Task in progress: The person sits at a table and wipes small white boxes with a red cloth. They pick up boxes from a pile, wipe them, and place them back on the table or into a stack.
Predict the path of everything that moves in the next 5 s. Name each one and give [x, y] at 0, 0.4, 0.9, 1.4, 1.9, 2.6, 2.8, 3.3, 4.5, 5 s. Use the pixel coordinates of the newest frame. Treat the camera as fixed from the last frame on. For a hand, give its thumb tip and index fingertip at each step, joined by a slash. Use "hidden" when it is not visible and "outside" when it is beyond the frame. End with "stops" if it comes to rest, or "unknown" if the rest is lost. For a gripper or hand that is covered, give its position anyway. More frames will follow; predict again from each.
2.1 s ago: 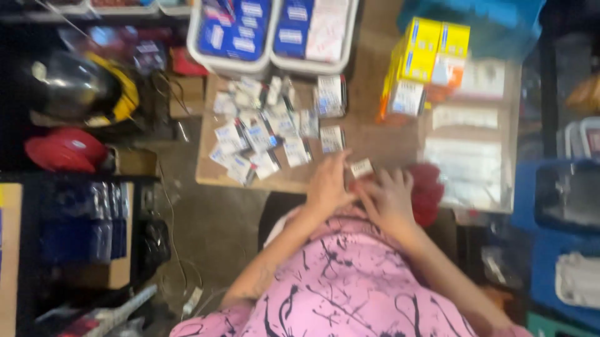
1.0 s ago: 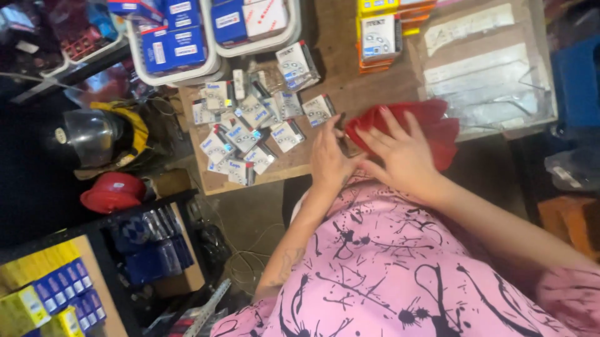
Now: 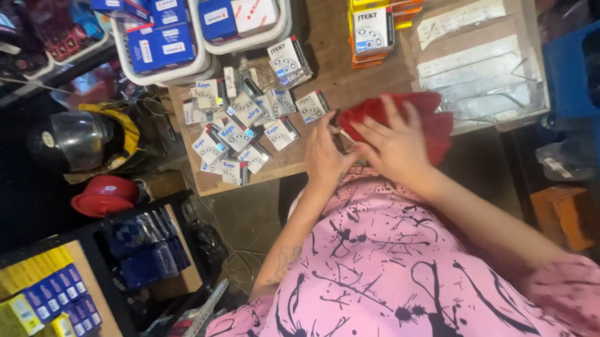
red cloth: [420, 120] [423, 125] [425, 116] [425, 121] [437, 127] [424, 138] [382, 147] [378, 149] [379, 148] [381, 157]
small white JTEKT box: [343, 137] [356, 126] [353, 124] [356, 130] [365, 124] [366, 118] [363, 118] [363, 117] [358, 129] [358, 133]
left hand: [367, 150]/[333, 110] [368, 142]/[337, 108] [360, 137]/[336, 105] [368, 145]/[347, 117] [384, 154]/[348, 103] [375, 139]/[362, 104] [376, 141]/[363, 104] [373, 140]/[360, 105] [365, 151]/[346, 101] [367, 149]/[356, 116]
right hand: [356, 142]/[352, 123] [423, 110]/[427, 101] [360, 130]/[371, 131] [362, 118]/[371, 122] [457, 87]/[451, 79] [372, 146]/[369, 140] [374, 132]/[375, 125] [369, 136]/[372, 131] [364, 144]/[366, 137] [375, 145]/[377, 134]

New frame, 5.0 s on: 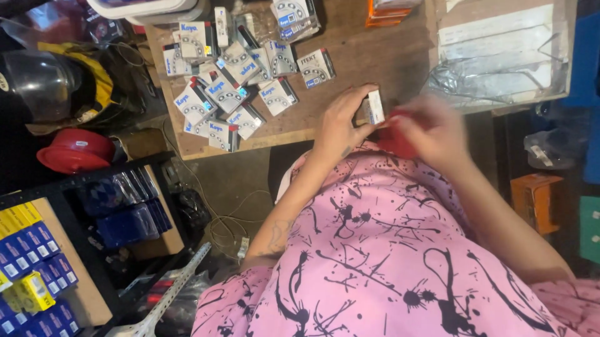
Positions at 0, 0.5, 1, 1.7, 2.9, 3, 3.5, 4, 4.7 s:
red cloth: [397, 136] [391, 141] [397, 130] [410, 141] [422, 132] [399, 135] [387, 139] [411, 129] [379, 131]
small white JTEKT box: [374, 107] [379, 110] [375, 111] [381, 105] [377, 107] [380, 105] [373, 111] [372, 105] [356, 116]
left hand: [380, 127]/[375, 87] [387, 132]/[381, 92] [385, 127]/[374, 86] [373, 115]/[386, 80] [379, 127]/[378, 87] [378, 135]/[379, 90] [380, 130]/[374, 93] [369, 126]/[376, 99] [369, 134]/[350, 75]
right hand: [393, 122]/[396, 110] [384, 130]/[386, 124] [369, 90]/[378, 87] [411, 120]/[412, 114] [429, 112]/[434, 102] [382, 128]/[384, 121] [376, 111]/[387, 114] [419, 93]/[423, 89] [360, 105]/[369, 109]

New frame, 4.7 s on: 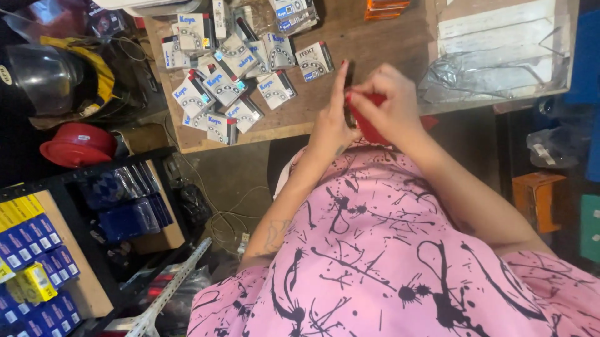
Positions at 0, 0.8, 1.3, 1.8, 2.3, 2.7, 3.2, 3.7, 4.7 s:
red cloth: [371, 122] [374, 132] [409, 127] [360, 135] [393, 114] [401, 56] [412, 91] [412, 91] [502, 77]
small white JTEKT box: [350, 108] [355, 110] [376, 103] [361, 98] [345, 93] [360, 85] [461, 30] outside [411, 16]
small white JTEKT box: [314, 61] [314, 61] [314, 61] [314, 61] [314, 61] [314, 61] [314, 61] [325, 60] [356, 91]
left hand: [363, 126]/[342, 66] [369, 130]/[339, 64] [392, 123]/[381, 79] [341, 86]/[377, 86] [310, 75]/[354, 66] [358, 66]/[355, 55] [406, 80]/[393, 41] [330, 93]/[315, 52] [364, 109]/[333, 72]
right hand: [352, 96]/[361, 100] [364, 118]/[366, 110] [414, 101]/[416, 95] [352, 114]/[354, 115] [401, 60]/[406, 59] [382, 103]/[388, 56] [440, 65]/[477, 8] [416, 24]/outside [585, 54]/[581, 37]

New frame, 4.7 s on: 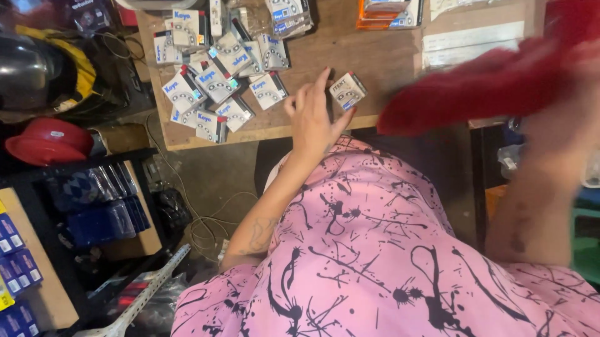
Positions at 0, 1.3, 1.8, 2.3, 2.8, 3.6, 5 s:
red cloth: [487, 82] [429, 104] [427, 112] [431, 119] [430, 119] [378, 119] [365, 123]
small white JTEKT box: [348, 91] [346, 94] [351, 88] [350, 86] [349, 104] [356, 94] [354, 104]
left hand: [355, 109]/[327, 70] [356, 111]/[326, 73] [354, 110]/[329, 72] [348, 106]/[337, 90] [349, 109]/[342, 99] [354, 112]/[348, 87] [361, 122]/[359, 81]
right hand: [561, 66]/[558, 50] [353, 90]/[345, 83] [347, 109]/[343, 103] [368, 91]/[366, 81] [363, 94]/[366, 95] [371, 84]/[371, 74] [370, 110]/[354, 101]

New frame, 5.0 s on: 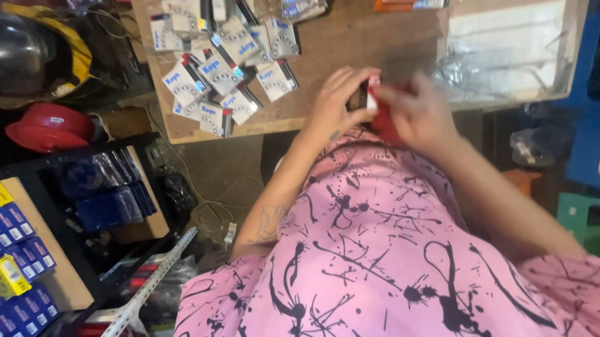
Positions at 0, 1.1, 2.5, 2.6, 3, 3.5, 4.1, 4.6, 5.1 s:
red cloth: [388, 117] [385, 99] [363, 102] [355, 92] [370, 108] [366, 110] [362, 109] [367, 103] [364, 100]
small white JTEKT box: [371, 93] [371, 90] [351, 94] [345, 103] [347, 96] [354, 92] [352, 92] stops
left hand: [379, 113]/[378, 69] [367, 109]/[374, 66] [350, 118]/[333, 69] stops
right hand: [390, 101]/[373, 91] [380, 116]/[384, 83] [360, 118]/[343, 103] [361, 108]/[342, 87] [367, 122]/[348, 99] [372, 123]/[352, 102] [362, 118]/[347, 98] [368, 116]/[354, 94] [369, 117]/[353, 94]

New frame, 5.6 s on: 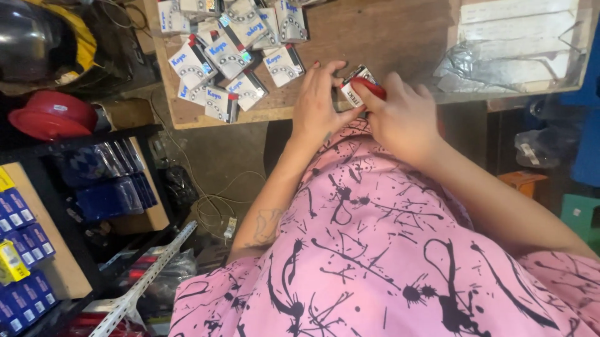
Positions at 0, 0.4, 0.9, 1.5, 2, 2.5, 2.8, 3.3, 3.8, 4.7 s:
red cloth: [369, 87] [360, 83] [398, 117] [410, 97] [401, 98] [411, 118] [397, 97] [394, 119] [402, 138] [392, 130]
small white JTEKT box: [357, 86] [357, 80] [362, 89] [376, 90] [376, 92] [372, 95] [377, 104] [386, 115] [369, 109] [360, 118]
left hand: [358, 109]/[342, 63] [356, 111]/[342, 60] [366, 111]/[351, 75] [384, 118]/[366, 72] [381, 117]/[367, 55] [386, 122]/[372, 69] [386, 129]/[375, 83] [388, 135]/[385, 87] [375, 126]/[376, 82] [384, 131]/[335, 53]
right hand: [374, 111]/[359, 85] [368, 106]/[354, 80] [406, 122]/[394, 99] [416, 98]/[420, 52] [400, 123]/[393, 86] [408, 135]/[394, 109] [396, 124]/[373, 102] [402, 137]/[379, 118] [405, 152]/[384, 139] [372, 161]/[360, 143]

